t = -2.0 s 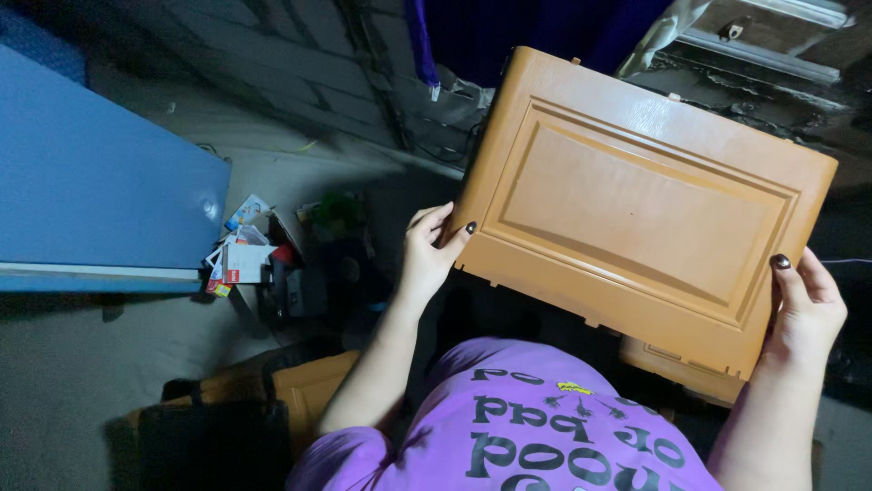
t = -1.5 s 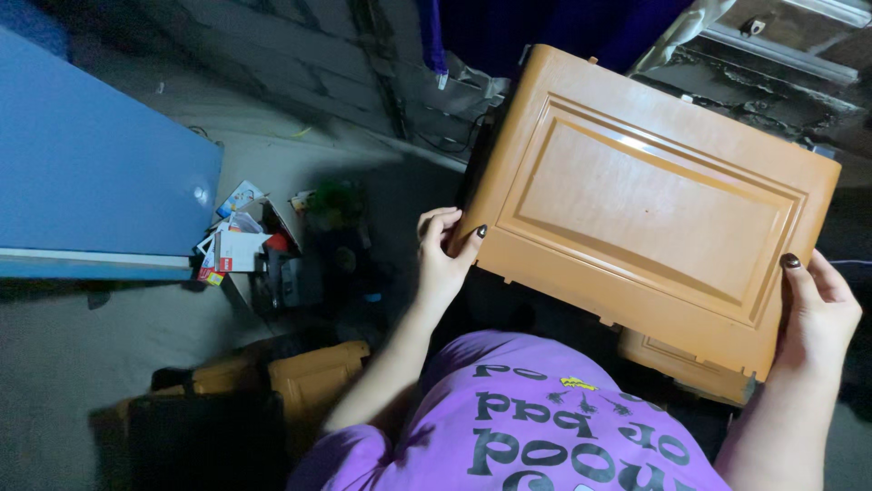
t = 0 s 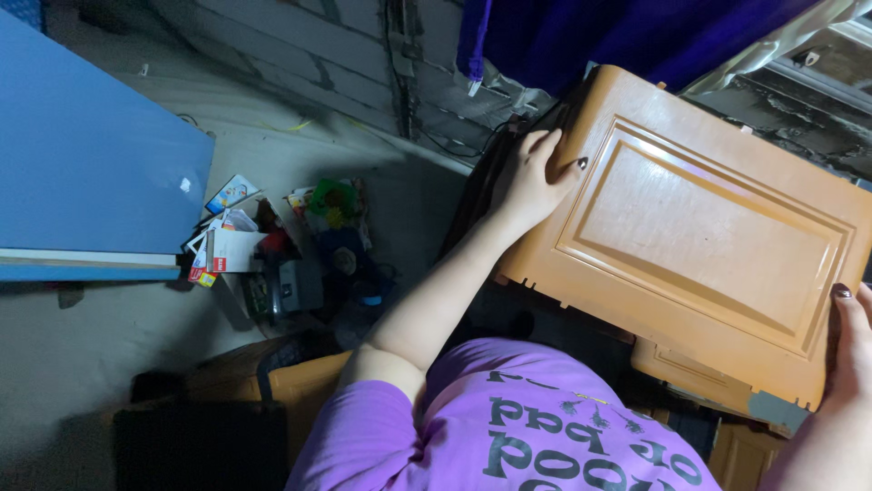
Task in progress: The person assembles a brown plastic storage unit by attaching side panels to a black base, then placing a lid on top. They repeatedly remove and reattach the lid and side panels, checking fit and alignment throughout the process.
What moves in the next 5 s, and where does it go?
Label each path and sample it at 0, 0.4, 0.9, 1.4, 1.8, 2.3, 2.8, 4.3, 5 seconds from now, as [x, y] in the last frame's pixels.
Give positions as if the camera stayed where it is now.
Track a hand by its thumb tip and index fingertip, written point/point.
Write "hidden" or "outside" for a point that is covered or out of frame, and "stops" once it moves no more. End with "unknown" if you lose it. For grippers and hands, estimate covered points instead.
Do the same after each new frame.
large brown plastic panel with rounded edges: [702, 232] [706, 232] [705, 225] [715, 230] [724, 226] [720, 232] [714, 234] [772, 251] [805, 263]
left hand: [577, 169]/[557, 131] [579, 152]/[560, 129] [577, 137]/[561, 118] [552, 189]/[536, 163] [561, 187]/[546, 163] [577, 171]/[565, 133] [622, 76]/[628, 47] [799, 391]/outside [790, 375]/[864, 361]
right hand: [838, 294]/[834, 280] [847, 294]/[847, 279] [844, 274]/outside [576, 96]/[584, 75] [574, 109]/[583, 104] [588, 98]/[598, 55] [686, 132]/[729, 81] [791, 394]/[823, 366] [788, 401]/[839, 370]

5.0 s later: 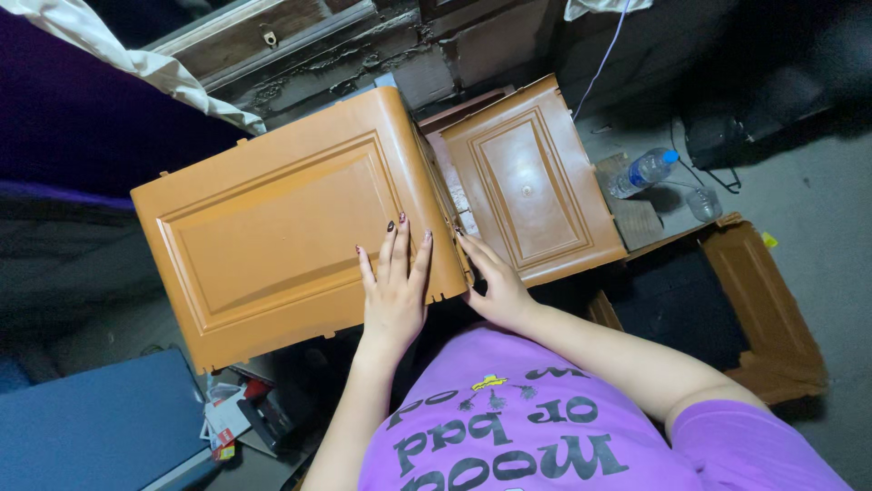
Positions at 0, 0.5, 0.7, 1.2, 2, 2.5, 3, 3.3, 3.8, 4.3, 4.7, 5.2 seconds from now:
left hand: [415, 281]/[426, 233] [415, 279]/[420, 236] [414, 281]/[418, 236] [405, 287]/[408, 235] [408, 288]/[412, 236] [413, 280]/[415, 233] [414, 281]/[417, 236] [419, 275]/[426, 240] [420, 273]/[427, 233] [425, 275]/[428, 232] [442, 282]/[424, 233] [441, 283]/[423, 232]
right hand: [460, 286]/[460, 234] [471, 273]/[461, 232] [470, 221]/[455, 197] [424, 206]/[420, 169] [427, 152]/[413, 140] [435, 181]/[422, 156] [459, 291]/[454, 230] [460, 285]/[456, 228] [461, 284]/[453, 225] [459, 285]/[454, 225] [459, 282]/[456, 227] [462, 274]/[444, 226]

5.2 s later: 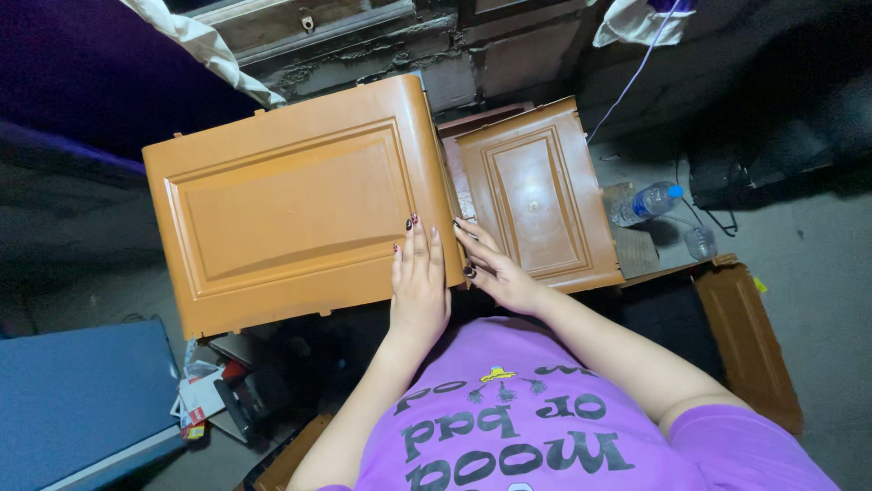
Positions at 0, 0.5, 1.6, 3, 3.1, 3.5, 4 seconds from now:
left hand: [442, 284]/[432, 231] [449, 289]/[434, 230] [425, 199]/[412, 151] [424, 103]/[415, 68] [426, 101]/[413, 67] [432, 106]/[414, 66] [432, 107]/[406, 64]
right hand: [465, 278]/[453, 228] [461, 263]/[461, 226] [434, 241]/[446, 201] [434, 243]/[456, 211] [446, 248]/[459, 218] [467, 288]/[476, 231] [460, 269]/[473, 227]

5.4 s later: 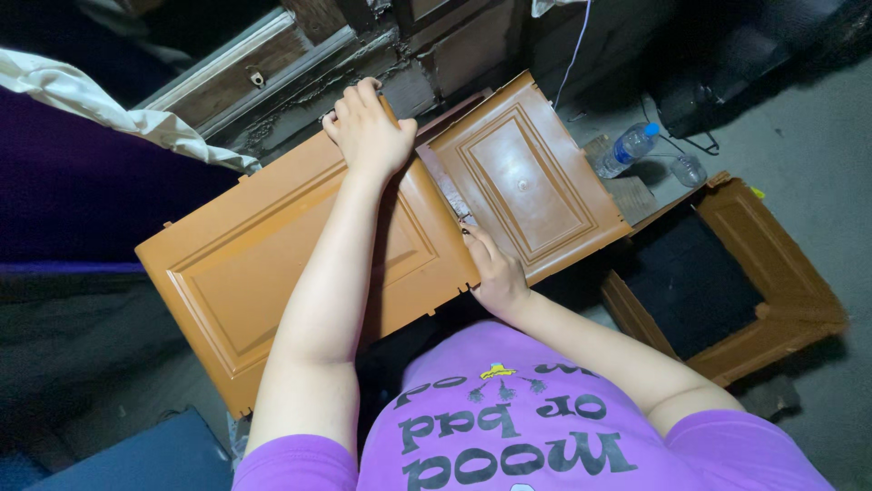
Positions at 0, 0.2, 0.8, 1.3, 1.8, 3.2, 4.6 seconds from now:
large brown plastic panel with rounded edges: [308, 251] [307, 250] [294, 249] [299, 261] [300, 268] [312, 269] [314, 264]
left hand: [403, 122]/[374, 86] [401, 122]/[376, 90] [381, 107]/[375, 89] [349, 107]/[353, 91] [358, 130]/[348, 102] [208, 266]/[160, 247] [177, 249]/[137, 249]
right hand: [459, 264]/[463, 236] [461, 263]/[464, 236] [454, 257]/[437, 208] [378, 177]/[367, 125] [371, 175]/[362, 115] [349, 175]/[336, 126] [333, 118]/[376, 121]

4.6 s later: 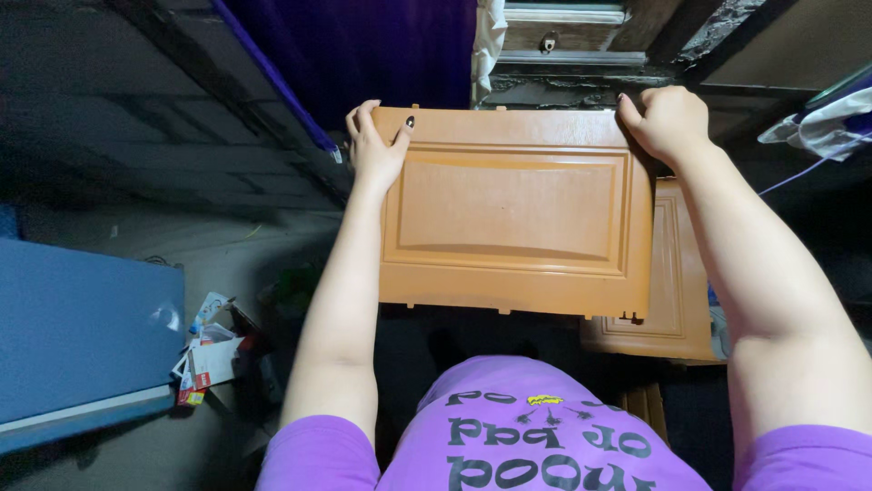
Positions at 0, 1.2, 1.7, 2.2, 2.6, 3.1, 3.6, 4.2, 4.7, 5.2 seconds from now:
large brown plastic panel with rounded edges: [507, 209] [508, 206] [506, 204] [507, 207] [512, 209] [515, 210] [516, 210] [522, 213] [525, 217] [517, 219]
left hand: [408, 123]/[375, 102] [401, 117]/[382, 102] [407, 118]/[379, 99] [408, 120]/[382, 103] [435, 140]/[410, 99] [628, 327]/[672, 282] [648, 307]/[681, 276] [661, 320]/[694, 285] [512, 313]/[533, 273] [405, 328]/[395, 285]
right hand: [619, 101]/[647, 125] [635, 115]/[637, 123] [629, 126]/[643, 122] [651, 141]/[649, 137] [628, 159]/[652, 142] [688, 180]/[683, 163] [628, 322]/[652, 278] [632, 319]/[670, 283] [608, 326]/[610, 287] [504, 335]/[498, 273]

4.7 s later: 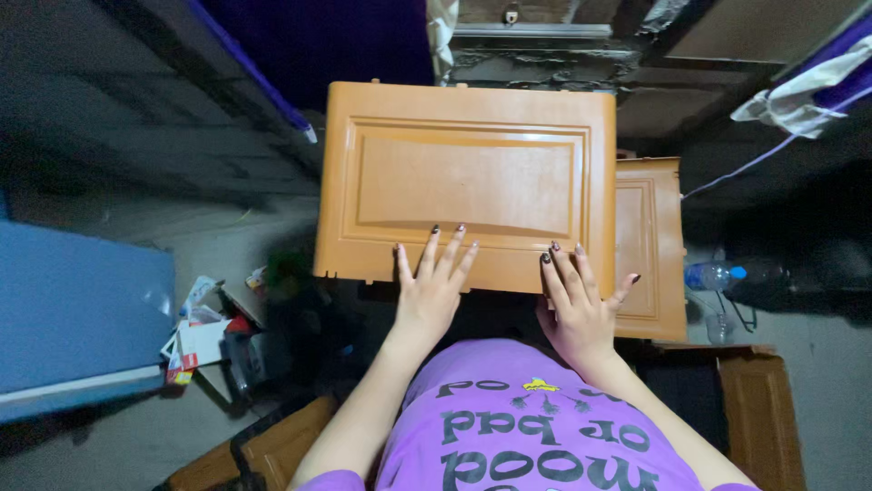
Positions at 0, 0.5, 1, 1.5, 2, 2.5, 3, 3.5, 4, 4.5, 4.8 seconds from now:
large brown plastic panel with rounded edges: [467, 185] [457, 187] [441, 179] [458, 180] [452, 173] [457, 169] [440, 173] [440, 177] [444, 177] [439, 176] [449, 177]
left hand: [453, 282]/[472, 242] [348, 294]/[334, 251] [329, 287]/[295, 249] [357, 272]/[330, 254] [347, 270]/[328, 248] [358, 270]/[334, 251] [340, 264]/[326, 254] [343, 258]/[327, 247] [353, 262]/[328, 242] [336, 262]/[303, 234] [335, 263]/[306, 234]
right hand: [547, 297]/[546, 258] [443, 303]/[436, 240] [346, 281]/[321, 234] [313, 269]/[284, 236] [311, 263]/[282, 234] [312, 261]/[284, 233] [301, 265]/[275, 243] [295, 264]/[276, 242] [310, 271]/[279, 252] [308, 94]/[329, 82] [309, 101]/[329, 85]

